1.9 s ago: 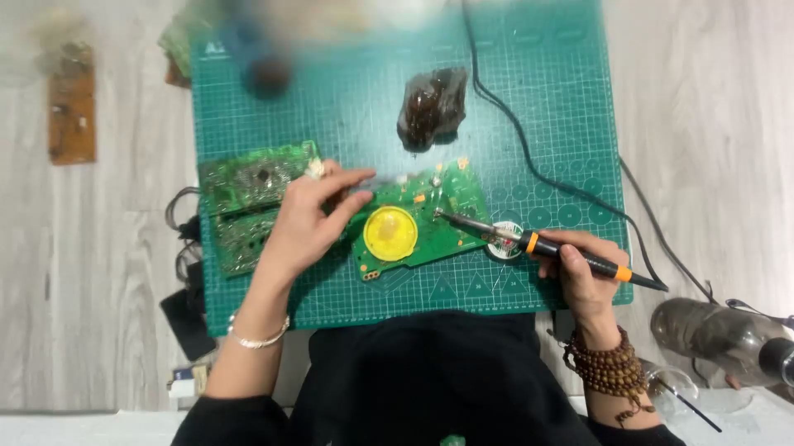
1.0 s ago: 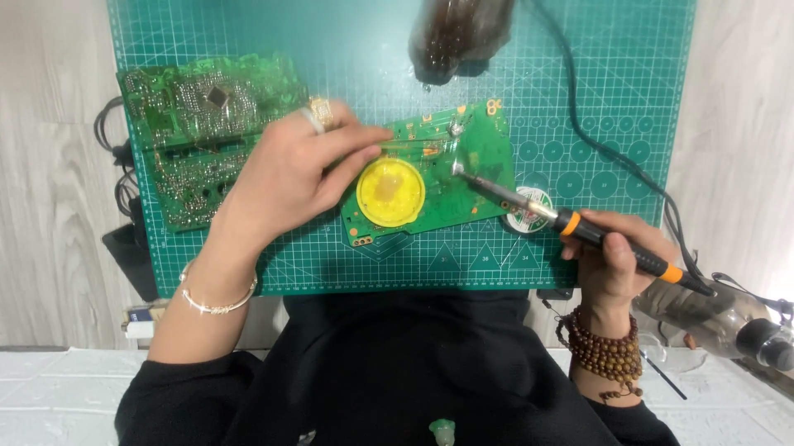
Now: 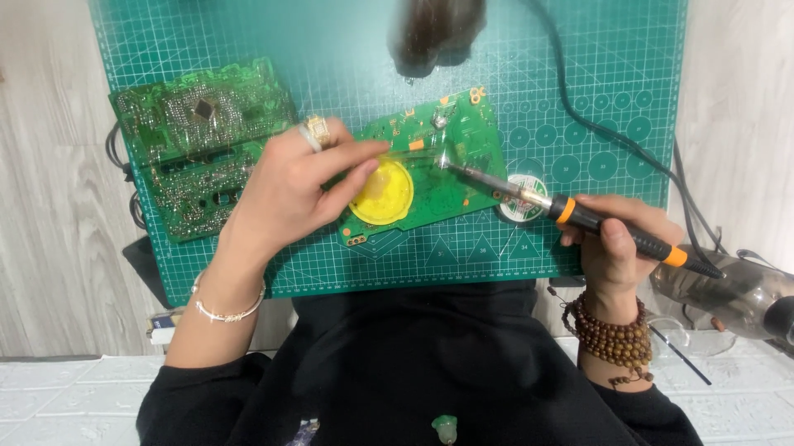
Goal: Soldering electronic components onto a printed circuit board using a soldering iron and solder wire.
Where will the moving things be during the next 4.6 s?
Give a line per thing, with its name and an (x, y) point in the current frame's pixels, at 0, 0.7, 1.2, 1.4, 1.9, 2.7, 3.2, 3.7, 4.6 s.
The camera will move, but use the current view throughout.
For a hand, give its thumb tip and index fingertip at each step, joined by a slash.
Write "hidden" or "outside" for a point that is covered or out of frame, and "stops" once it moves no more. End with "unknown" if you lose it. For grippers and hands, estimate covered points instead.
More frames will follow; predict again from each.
thin metal tweezers: (386, 154) (368, 148) (365, 143) (365, 145) (365, 144) (362, 144) stops
left hand: (373, 161)/(383, 149) (358, 157)/(366, 145) (353, 156)/(359, 141) (355, 155)/(360, 141) (351, 155)/(358, 140) (349, 154)/(356, 139) stops

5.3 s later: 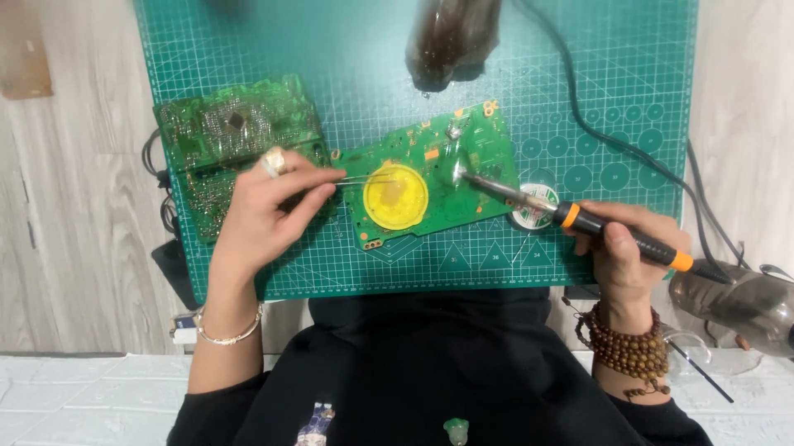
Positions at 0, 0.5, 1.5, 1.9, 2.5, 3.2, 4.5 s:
thin metal tweezers: (344, 180) (326, 185) (321, 191) stops
left hand: (331, 191)/(340, 177) (320, 196)/(325, 180) (403, 279)/(398, 275) (468, 332)/(472, 309) (469, 328)/(473, 307) (475, 326)/(479, 312) (471, 320)/(475, 309)

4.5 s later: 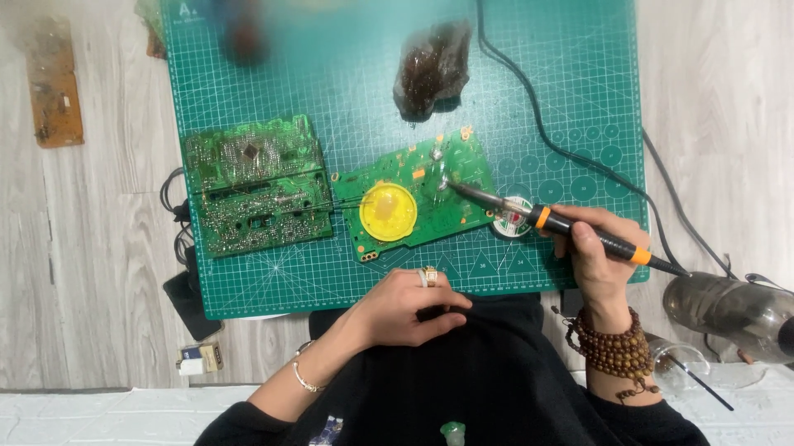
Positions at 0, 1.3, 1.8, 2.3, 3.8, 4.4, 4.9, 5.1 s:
left hand: (464, 319)/(468, 310) (456, 323)/(462, 310) (455, 321)/(459, 310) (439, 309)/(441, 305) (392, 266)/(386, 152) stops

